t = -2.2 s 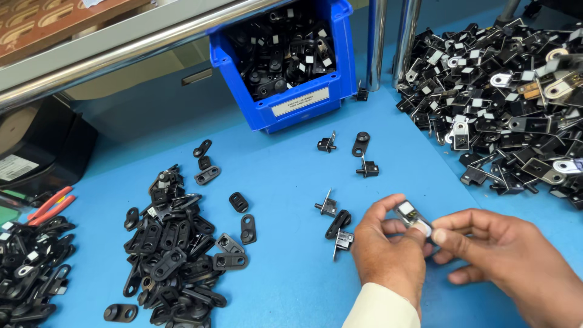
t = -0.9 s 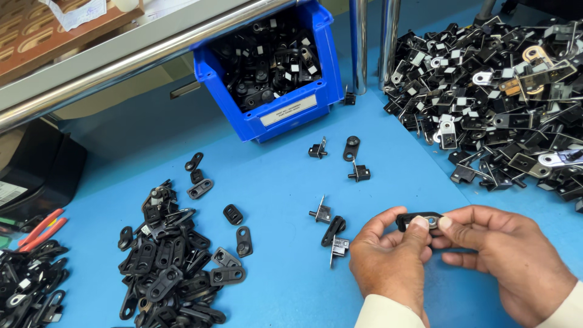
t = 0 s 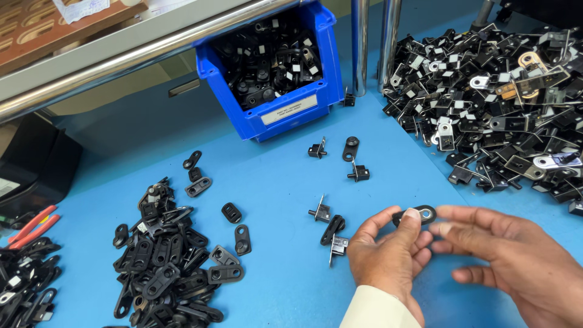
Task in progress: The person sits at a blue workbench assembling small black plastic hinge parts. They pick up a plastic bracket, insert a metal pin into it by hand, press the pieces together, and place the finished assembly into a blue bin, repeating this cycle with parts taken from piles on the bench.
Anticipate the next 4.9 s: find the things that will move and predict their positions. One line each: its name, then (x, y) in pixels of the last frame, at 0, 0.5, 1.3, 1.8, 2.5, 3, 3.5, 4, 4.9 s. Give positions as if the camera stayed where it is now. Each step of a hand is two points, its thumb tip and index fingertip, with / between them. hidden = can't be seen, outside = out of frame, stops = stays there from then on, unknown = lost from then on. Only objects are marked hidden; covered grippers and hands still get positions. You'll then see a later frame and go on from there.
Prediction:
black oval cover: (351, 149) (351, 149) (351, 149) (351, 149) (355, 144) (365, 188) (400, 206) (418, 226) (428, 219)
black pin switch with metal bracket: (359, 172) (359, 172) (359, 172) (359, 172) (380, 188) (385, 219) (432, 241) (443, 219) (441, 216)
left hand: (412, 211)/(398, 214) (417, 225)/(411, 220) (353, 254)/(356, 249) (329, 189)/(332, 184) (357, 156)/(350, 139) (361, 183)/(360, 177) (385, 197)/(378, 198) (404, 213)/(398, 211) (426, 222)/(416, 231)
right hand: (450, 231)/(442, 225) (449, 215)/(440, 219) (369, 142)/(360, 132) (401, 178)/(385, 167) (391, 195)/(385, 180) (398, 233)/(392, 219) (433, 250)/(428, 228) (444, 231)/(443, 209) (449, 231)/(447, 212)

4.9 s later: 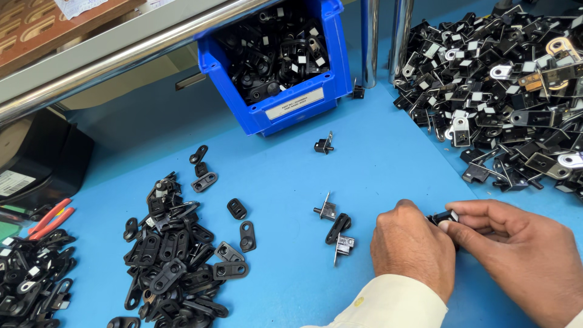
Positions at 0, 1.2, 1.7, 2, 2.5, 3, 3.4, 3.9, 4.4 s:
black oval cover: (432, 220) (428, 224) (430, 221) (421, 228) (443, 238) (427, 232) (422, 230) (420, 225) (440, 221)
black pin switch with metal bracket: (446, 217) (439, 226) (438, 226) (428, 230) (444, 236) (431, 233) (425, 231) (421, 234) (451, 227)
left hand: (429, 223)/(420, 232) (430, 235)/(415, 220) (441, 236)/(420, 223) (426, 239)/(403, 215) (445, 245)/(430, 217) (430, 242)/(419, 210) (427, 238)/(411, 213) (428, 228)/(401, 216) (444, 221)/(420, 214)
right hand: (455, 232)/(454, 211) (448, 212)/(446, 215) (447, 213)/(447, 209) (454, 216)/(453, 222) (449, 221)/(452, 237) (449, 247)/(447, 221) (449, 236)/(442, 239) (448, 234)/(440, 230) (462, 208)/(460, 217)

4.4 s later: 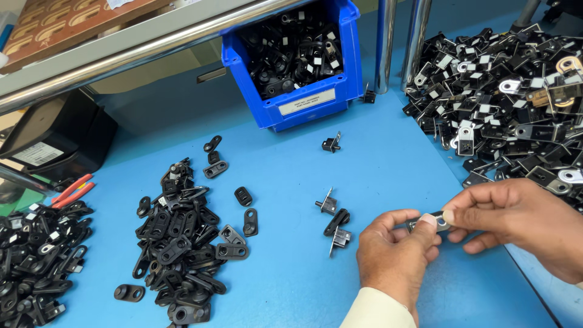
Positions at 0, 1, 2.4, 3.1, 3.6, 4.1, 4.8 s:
black oval cover: (428, 222) (447, 207) (411, 219) (327, 125) hidden hidden hidden
black pin switch with metal bracket: (432, 222) (453, 205) (412, 216) (326, 124) hidden hidden hidden
black pin switch with metal bracket: (368, 96) (368, 96) (368, 96) (368, 96) (368, 96) (385, 94) (349, 249)
left hand: (429, 220)/(410, 214) (454, 202)/(434, 208) (388, 241)/(365, 200) (319, 236)/(311, 221) (288, 263)/(288, 245) (301, 261)/(304, 252) (317, 260)/(321, 258)
right hand: (453, 213)/(450, 223) (460, 203)/(448, 214) (437, 217)/(425, 223) (347, 116)/(346, 120) (377, 120)/(374, 114) (345, 97)/(353, 89) (350, 236)/(348, 221)

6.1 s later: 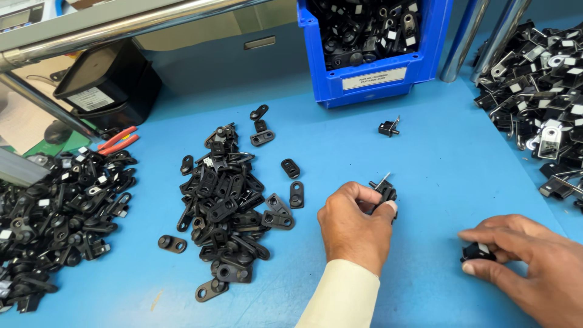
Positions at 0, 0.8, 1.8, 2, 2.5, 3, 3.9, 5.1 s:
black oval cover: (386, 200) (459, 222) (500, 233) (505, 230) (500, 226) (506, 229) (488, 234) (492, 234)
black pin switch with metal bracket: (477, 252) (511, 243) (521, 233) (516, 232) (507, 234) (504, 234) (500, 232) (504, 237)
left hand: (392, 205)/(380, 204) (503, 228)/(454, 219) (488, 226)/(477, 226) (495, 236)/(482, 239) (489, 228)/(478, 236) (495, 247)/(484, 236) (505, 247)/(470, 222) (486, 249)/(483, 223)
right hand: (471, 267)/(470, 245) (495, 252)/(498, 229) (525, 246)/(526, 228) (516, 245)/(516, 228) (506, 250)/(510, 227) (501, 244)/(501, 231) (495, 234)/(492, 229) (520, 207)/(503, 223)

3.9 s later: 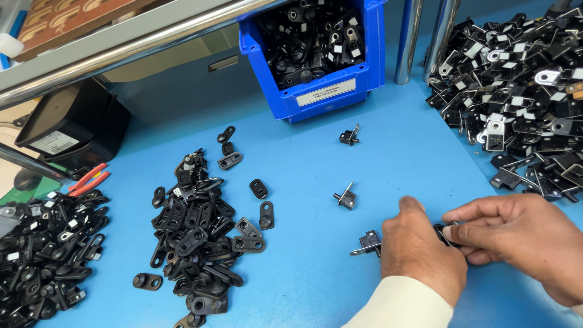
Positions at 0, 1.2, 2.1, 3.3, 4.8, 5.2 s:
black oval cover: (441, 233) (446, 233) (460, 241) (458, 246) (444, 231) (439, 243)
black pin switch with metal bracket: (449, 231) (455, 235) (463, 241) (471, 246) (449, 229) (441, 242)
left hand: (452, 247)/(423, 225) (438, 249)/(435, 224) (450, 249)/(441, 225) (458, 257)/(428, 227) (453, 247)/(438, 216) (434, 257)/(429, 230)
right hand: (454, 230)/(453, 225) (473, 201)/(463, 217) (475, 206)/(466, 230) (473, 255)/(469, 239) (466, 237)/(466, 249) (465, 242)/(459, 251)

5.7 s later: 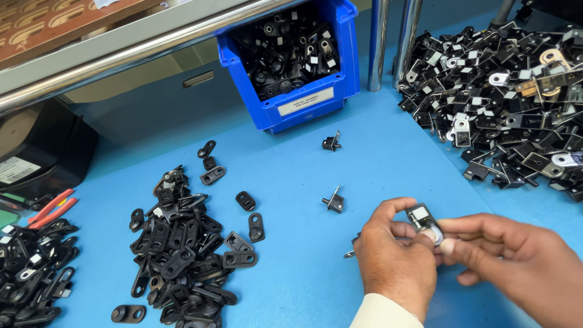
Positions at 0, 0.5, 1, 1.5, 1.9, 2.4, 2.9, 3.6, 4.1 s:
black oval cover: (424, 225) (420, 215) (431, 218) (434, 216) (431, 209) (444, 216) (457, 218) (449, 205) (447, 208)
black pin switch with metal bracket: (425, 223) (419, 214) (433, 217) (434, 216) (430, 209) (445, 214) (460, 217) (451, 205) (446, 209)
left hand: (431, 234)/(414, 205) (430, 218)/(411, 202) (439, 228)/(424, 206) (443, 222)/(423, 202) (441, 209)/(414, 201) (464, 217)/(427, 210) (468, 223)/(450, 209) (459, 207)/(441, 207) (461, 217)/(436, 203)
right hand: (451, 242)/(444, 229) (453, 226)/(441, 225) (459, 221)/(445, 230) (465, 217)/(455, 221) (460, 227)/(453, 215) (473, 217)/(467, 222) (478, 220)/(469, 225) (486, 214)/(472, 213) (474, 219)/(463, 217)

